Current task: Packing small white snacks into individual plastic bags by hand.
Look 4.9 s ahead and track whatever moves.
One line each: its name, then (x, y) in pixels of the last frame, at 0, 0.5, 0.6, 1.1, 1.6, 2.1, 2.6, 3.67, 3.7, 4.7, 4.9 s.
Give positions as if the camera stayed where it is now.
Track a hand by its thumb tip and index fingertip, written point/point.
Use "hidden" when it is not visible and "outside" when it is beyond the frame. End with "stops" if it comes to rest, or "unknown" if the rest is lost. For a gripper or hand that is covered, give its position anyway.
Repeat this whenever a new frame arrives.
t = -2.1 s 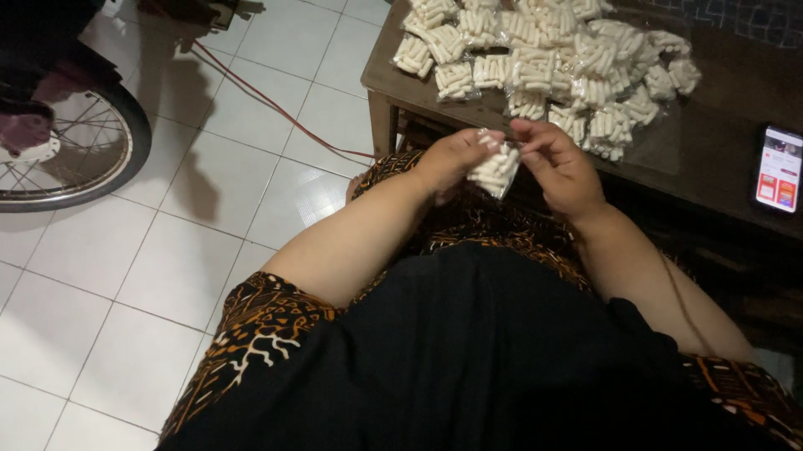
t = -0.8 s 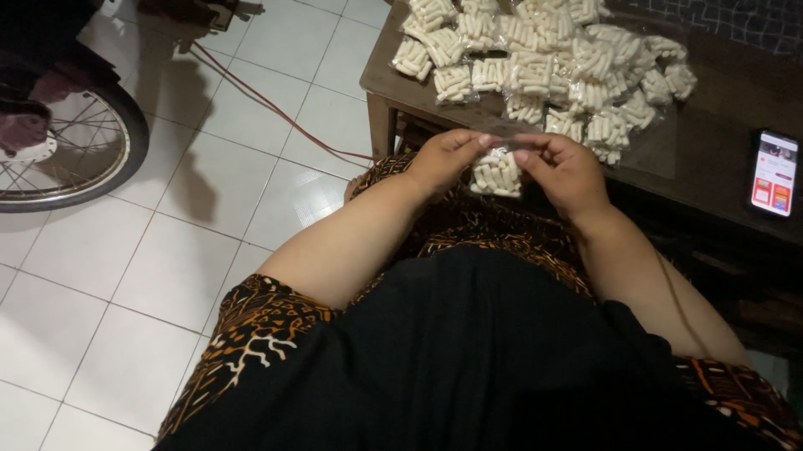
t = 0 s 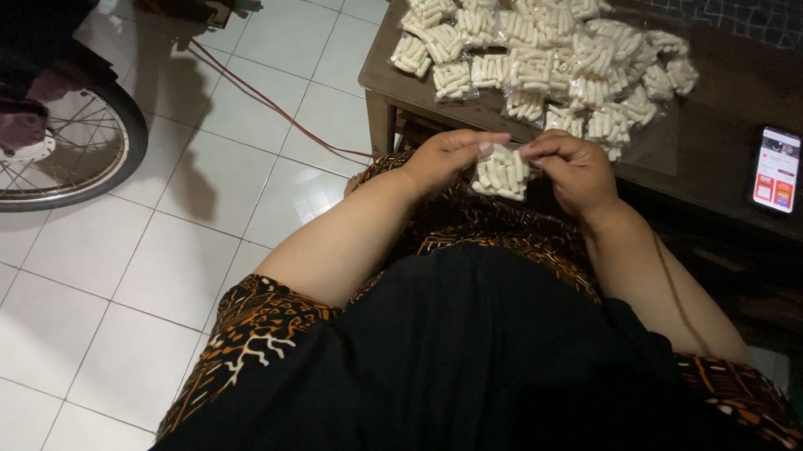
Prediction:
clear bag of white snack sticks: (502, 172) (501, 168) (501, 168) (501, 162) (499, 163) (498, 164) (496, 153) (643, 96) (645, 95) (647, 104) (647, 104)
clear bag of white snack sticks: (452, 80) (452, 80) (452, 80) (452, 80) (452, 80) (452, 80) (452, 80) (452, 80) (452, 80) (468, 98) (469, 99)
left hand: (488, 148)/(499, 137) (489, 154)/(502, 136) (494, 159)/(498, 142) (498, 153)/(502, 132) (490, 151)/(498, 120) (492, 164)/(496, 146) (490, 154)/(484, 143) (457, 134)/(460, 121) (457, 134)/(460, 120) (432, 111)/(422, 104) (428, 101)/(428, 110)
right hand: (529, 165)/(526, 151) (531, 161)/(520, 162) (531, 158)/(519, 161) (518, 155)/(517, 140) (526, 176)/(524, 123) (504, 169)/(510, 153) (496, 174)/(501, 136) (636, 102)/(675, 86) (636, 99)/(676, 81) (487, 110)/(481, 107) (492, 115)/(484, 110)

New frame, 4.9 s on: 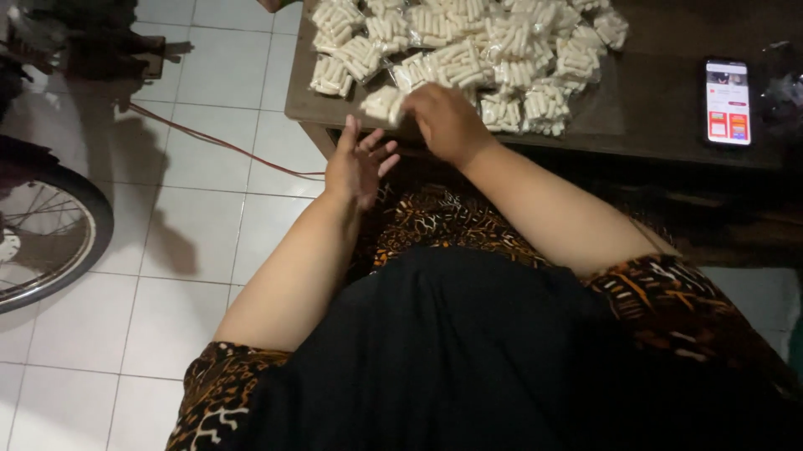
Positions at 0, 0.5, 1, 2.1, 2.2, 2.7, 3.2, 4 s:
clear bag of white snack sticks: (384, 105) (388, 135) (352, 128) (369, 129) (369, 128) (374, 128) (365, 116) (408, 148)
left hand: (346, 117)/(358, 119) (384, 140)/(368, 121) (333, 128)/(347, 116) (353, 128)/(360, 121) (354, 129)/(361, 123) (359, 128)/(369, 121) (367, 125)/(345, 115) (405, 147)/(399, 134)
right hand: (415, 112)/(406, 110) (472, 236)/(471, 236) (660, 229)/(655, 231) (712, 112)/(719, 80) (715, 112)/(719, 79) (748, 95)/(749, 56) (751, 151)/(748, 95) (423, 148)/(423, 150)

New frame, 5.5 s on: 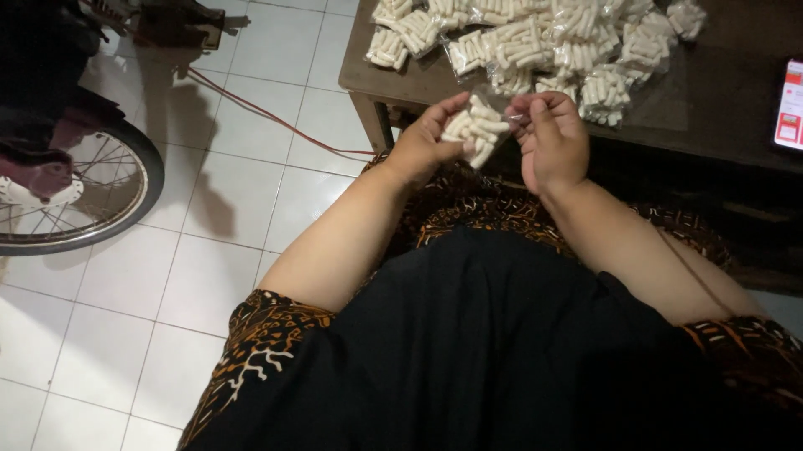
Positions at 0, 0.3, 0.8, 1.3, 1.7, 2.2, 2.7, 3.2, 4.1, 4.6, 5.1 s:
clear bag of white snack sticks: (477, 129) (492, 153) (471, 143) (471, 144) (467, 149) (465, 152) (466, 151) (469, 152) (474, 146) (474, 151) (468, 145)
left hand: (476, 151)/(468, 95) (481, 147)/(483, 128) (458, 116)/(466, 115) (464, 128)/(465, 118) (462, 127)/(465, 118) (452, 126)/(462, 113) (450, 126)/(463, 115) (443, 114)/(470, 110) (462, 132)/(457, 92) (463, 129)/(464, 96) (455, 112)/(472, 105)
right hand: (540, 97)/(539, 96) (522, 106)/(523, 101) (489, 127)/(493, 118) (496, 123)/(498, 116) (489, 131)/(490, 117) (496, 138)/(488, 128) (504, 135)/(489, 130) (505, 137)/(489, 137) (496, 135)/(487, 117) (499, 146)/(491, 131) (486, 151)/(487, 126)

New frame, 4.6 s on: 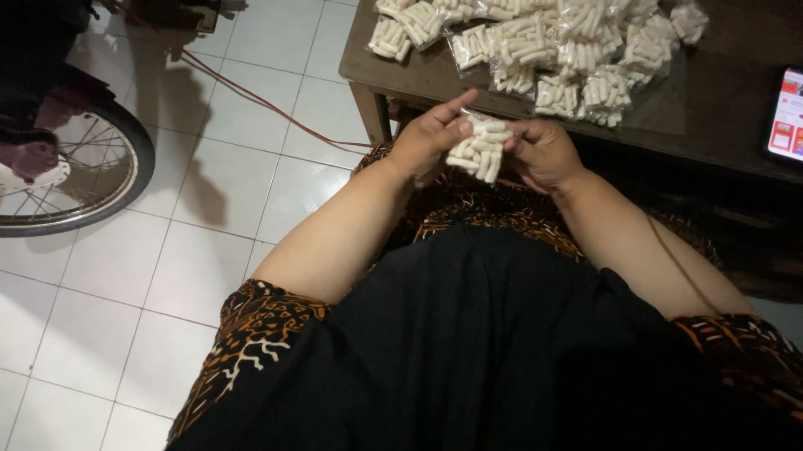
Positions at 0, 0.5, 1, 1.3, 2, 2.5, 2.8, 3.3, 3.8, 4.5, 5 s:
clear bag of white snack sticks: (479, 147) (474, 140) (479, 122) (477, 129) (476, 136) (492, 126) (486, 124) (626, 34) (638, 47) (627, 66) (627, 66)
left hand: (470, 124)/(471, 91) (463, 106)/(479, 101) (475, 126)/(462, 100) (480, 130)/(472, 104) (475, 126)/(470, 119) (473, 131)/(473, 116) (477, 130)/(471, 120) (455, 117)/(457, 101) (449, 119)/(447, 100) (398, 94)/(400, 80) (397, 92)/(398, 78)
right hand: (505, 143)/(498, 127) (492, 147)/(495, 122) (484, 144)/(499, 113) (480, 155)/(489, 125) (495, 127)/(492, 117) (508, 119)/(517, 93) (503, 117)/(515, 91) (617, 69)/(649, 44) (651, 64)/(695, 35) (442, 105)/(434, 75) (444, 86)/(437, 47)

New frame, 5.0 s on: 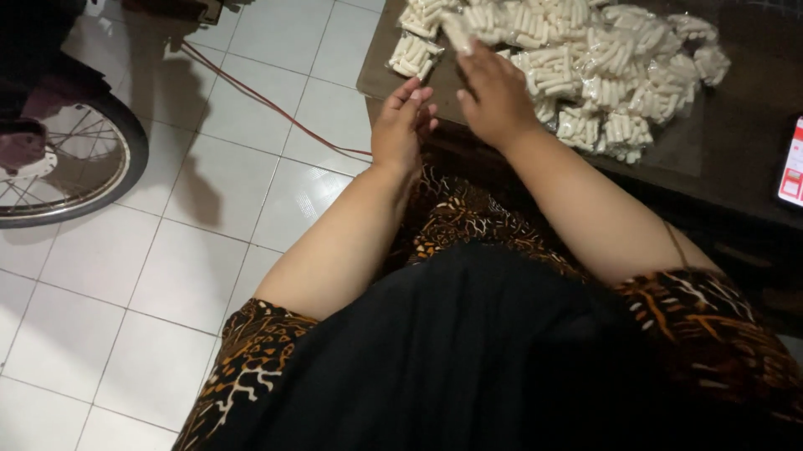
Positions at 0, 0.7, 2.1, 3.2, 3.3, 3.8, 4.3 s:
clear bag of white snack sticks: (457, 34) (497, 167) hidden (480, 168) (480, 166) (492, 133) (498, 139)
left hand: (415, 97)/(416, 82) (494, 162)/(492, 136) (433, 124)/(445, 114) (467, 147)/(480, 133) (467, 145)/(481, 134) (486, 142)/(473, 121) (475, 134)/(460, 121)
right hand: (463, 94)/(460, 54) (518, 155)/(520, 134) (406, 182)/(352, 107) (505, 154)/(502, 146) (505, 154)/(503, 147) (489, 158)/(511, 96) (632, 121)/(652, 110)

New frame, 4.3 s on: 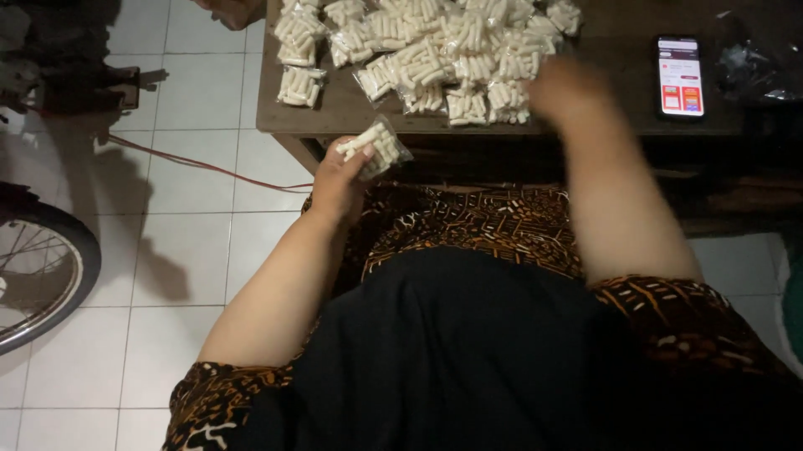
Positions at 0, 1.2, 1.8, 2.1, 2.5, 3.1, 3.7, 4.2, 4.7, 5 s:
clear bag of white snack sticks: (374, 149) (395, 163) (372, 151) (395, 177) (391, 170) (399, 175) (406, 173) (385, 174) (392, 162) (400, 168)
left hand: (372, 145)/(358, 137) (386, 162)/(379, 147) (361, 153)/(360, 128) (377, 157)/(378, 139) (370, 152)/(374, 138) (364, 150)/(387, 138) (387, 157)/(386, 148) (368, 150)/(373, 124) (379, 181)/(378, 136) (389, 172)/(385, 152)
right hand: (522, 87)/(538, 72) (420, 131)/(417, 130) (406, 136)/(408, 127) (408, 145)/(406, 139) (412, 149)/(406, 140) (420, 151)/(402, 158) (416, 158)/(418, 145) (414, 183)/(391, 123) (410, 179)/(407, 151) (415, 176)/(412, 151)

